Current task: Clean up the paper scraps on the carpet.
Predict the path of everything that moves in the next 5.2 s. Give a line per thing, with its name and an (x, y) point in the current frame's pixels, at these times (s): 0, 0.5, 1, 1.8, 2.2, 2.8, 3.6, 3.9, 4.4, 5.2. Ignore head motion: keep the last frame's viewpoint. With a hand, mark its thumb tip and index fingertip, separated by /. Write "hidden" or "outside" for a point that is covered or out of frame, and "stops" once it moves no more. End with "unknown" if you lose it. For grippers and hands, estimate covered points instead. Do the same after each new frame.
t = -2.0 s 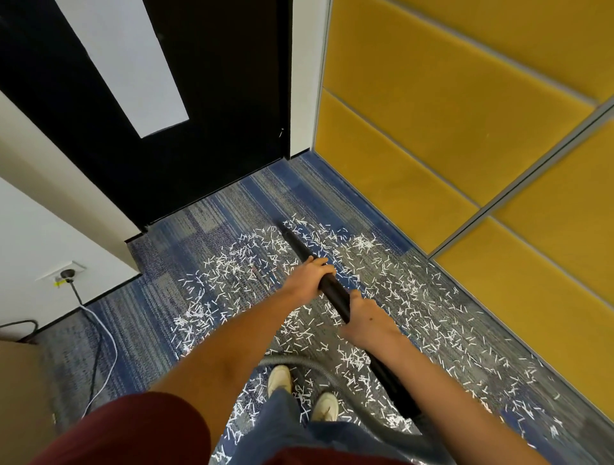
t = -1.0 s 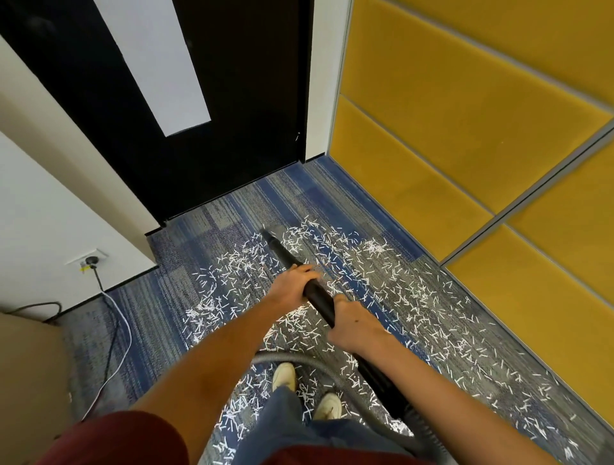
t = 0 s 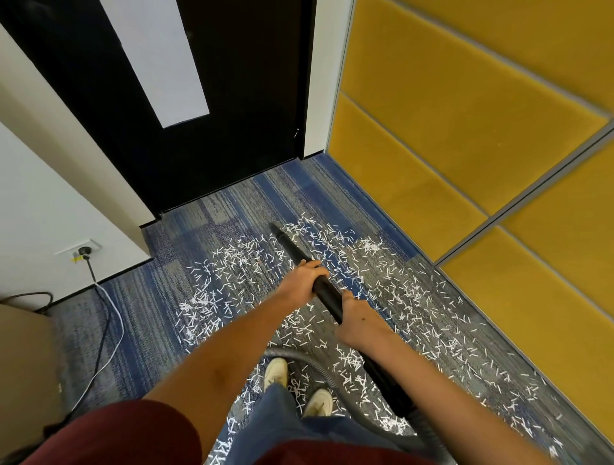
black vacuum wand with gray hose: (329, 295) (335, 284) (353, 269) (356, 271) (361, 276) (337, 289) (358, 294) (365, 298) (337, 305) (380, 296)
left hand: (315, 291)/(327, 282) (318, 280)/(333, 269) (337, 266)/(352, 261) (341, 270)/(356, 260) (346, 271)/(359, 264) (323, 284)/(334, 276) (343, 288)/(356, 282) (349, 292)/(364, 285) (323, 296)/(336, 285) (360, 289)/(377, 286)
right hand: (342, 326)/(340, 304) (346, 315)/(349, 294) (360, 294)/(365, 278) (366, 299)/(367, 280) (372, 303)/(373, 282) (350, 318)/(351, 300) (370, 324)/(371, 302) (377, 332)/(378, 306) (352, 336)/(353, 313) (391, 332)/(392, 308)

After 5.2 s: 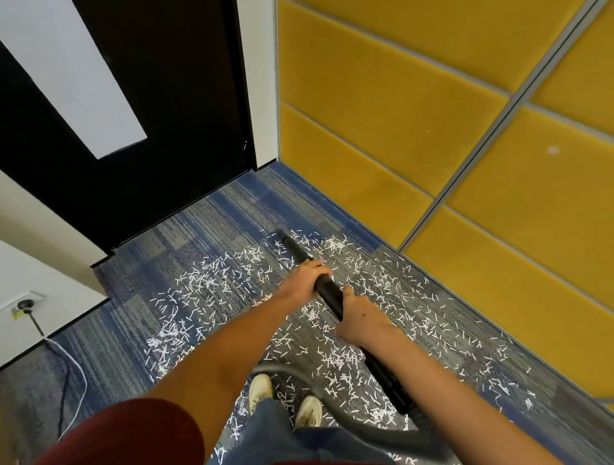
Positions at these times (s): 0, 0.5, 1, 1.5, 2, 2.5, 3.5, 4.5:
black vacuum wand with gray hose: (330, 292) (310, 279) (318, 288) (310, 314) (329, 304) (324, 292) (314, 295) (283, 327)
left hand: (313, 290)/(329, 283) (298, 279)/(311, 268) (305, 286)/(318, 274) (299, 309)/(311, 299) (314, 298)/(327, 288) (312, 287)/(324, 277) (302, 291)/(314, 281) (271, 321)/(285, 308)
right hand: (341, 326)/(341, 303) (322, 302)/(321, 282) (329, 315)/(329, 293) (325, 346)/(325, 320) (342, 340)/(342, 311) (335, 322)/(336, 299) (327, 324)/(325, 300) (296, 360)/(296, 334)

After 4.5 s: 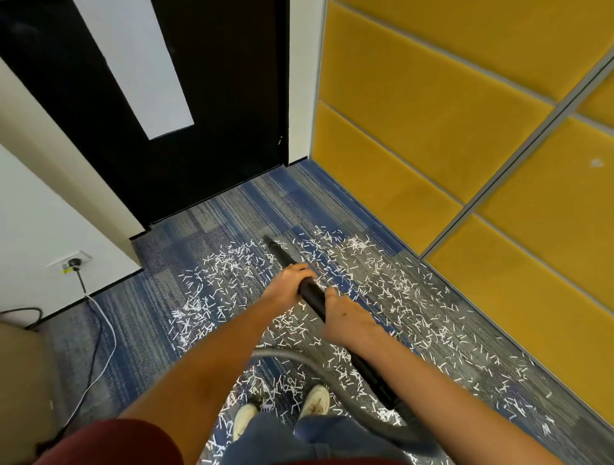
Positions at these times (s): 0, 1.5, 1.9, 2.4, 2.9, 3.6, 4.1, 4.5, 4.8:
black vacuum wand with gray hose: (313, 296) (241, 325) (257, 333) (230, 337) (220, 346) (219, 367) (240, 369) (232, 382) (238, 392)
left hand: (300, 293)/(314, 282) (236, 319)/(254, 301) (249, 328)/(267, 306) (223, 329)/(240, 311) (215, 338)/(229, 317) (211, 360)/(224, 336) (231, 358)/(246, 336) (226, 373)/(237, 345) (236, 384)/(237, 348)
right hand: (324, 322)/(326, 301) (233, 365)/(246, 333) (259, 376)/(265, 342) (230, 383)/(238, 345) (224, 394)/(229, 351) (222, 416)/(227, 374) (251, 417)/(251, 377) (246, 433)/(244, 391) (259, 443)/(251, 399)

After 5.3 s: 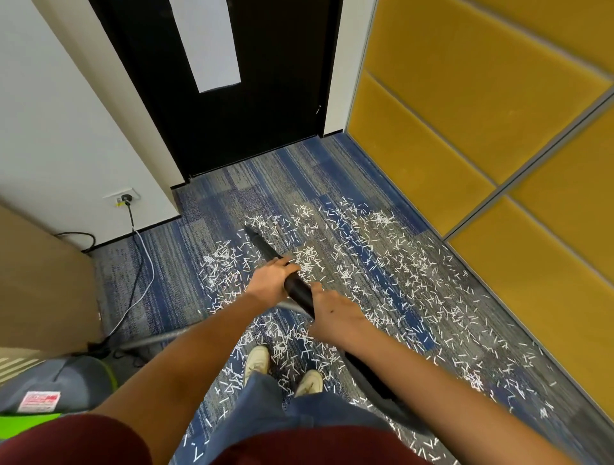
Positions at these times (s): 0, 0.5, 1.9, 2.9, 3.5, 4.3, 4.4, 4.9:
black vacuum wand with gray hose: (299, 291) (300, 286) (309, 264) (303, 282) (278, 297) (184, 328) (183, 333) (207, 354)
left hand: (293, 289)/(299, 269) (292, 280)/(304, 262) (297, 261)/(312, 246) (292, 277)/(308, 260) (271, 294)/(282, 278) (192, 332)/(206, 309) (190, 337)/(205, 315) (211, 353)/(228, 328)
right hand: (316, 324)/(312, 293) (311, 317)/(313, 288) (315, 293)/(320, 264) (310, 315)/(313, 288) (286, 333)/(288, 305) (171, 355)/(185, 319) (171, 361)/(184, 324) (191, 393)/(207, 352)

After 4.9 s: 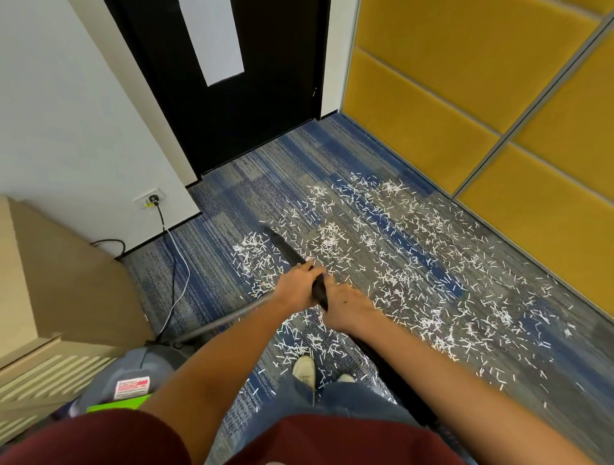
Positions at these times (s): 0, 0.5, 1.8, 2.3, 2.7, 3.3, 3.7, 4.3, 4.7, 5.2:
black vacuum wand with gray hose: (320, 290) (315, 287) (271, 295) (248, 311) (265, 313) (253, 326) (265, 335) (270, 340) (283, 345) (301, 345)
left hand: (317, 294)/(324, 272) (311, 288)/(320, 275) (273, 288)/(278, 281) (251, 304)/(255, 294) (265, 305)/(271, 294) (255, 317)/(260, 306) (261, 325)/(268, 312) (266, 332)/(275, 312) (279, 340)/(287, 320) (298, 335)/(308, 315)
right hand: (327, 314)/(327, 284) (321, 311)/(320, 282) (272, 319)/(266, 284) (246, 337)/(237, 298) (265, 334)/(254, 300) (256, 352)/(241, 313) (268, 359)/(250, 319) (274, 365)/(255, 322) (289, 370)/(275, 326) (308, 372)/(294, 328)

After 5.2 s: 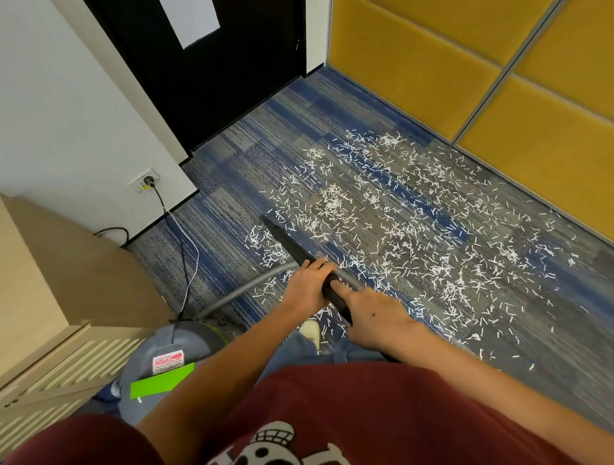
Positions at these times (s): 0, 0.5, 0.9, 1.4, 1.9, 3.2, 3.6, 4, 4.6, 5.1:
black vacuum wand with gray hose: (336, 294) (352, 302) (393, 292) (397, 305) (388, 292) (401, 290) (401, 281) (394, 266) (393, 269) (376, 246)
left hand: (329, 287)/(335, 267) (341, 295)/(343, 280) (381, 292)/(381, 273) (380, 300)/(377, 282) (369, 283)/(368, 267) (388, 283)/(385, 268) (384, 273)/(385, 260) (379, 260)/(380, 249) (378, 265)/(381, 255) (366, 246)/(370, 235)
right hand: (350, 316)/(328, 278) (366, 322)/(345, 283) (416, 317)/(390, 277) (424, 325)/(388, 283) (411, 310)/(378, 272) (430, 311)/(393, 273) (425, 303)/(392, 264) (416, 286)/(384, 247) (418, 293)/(387, 256) (393, 266)/(373, 233)

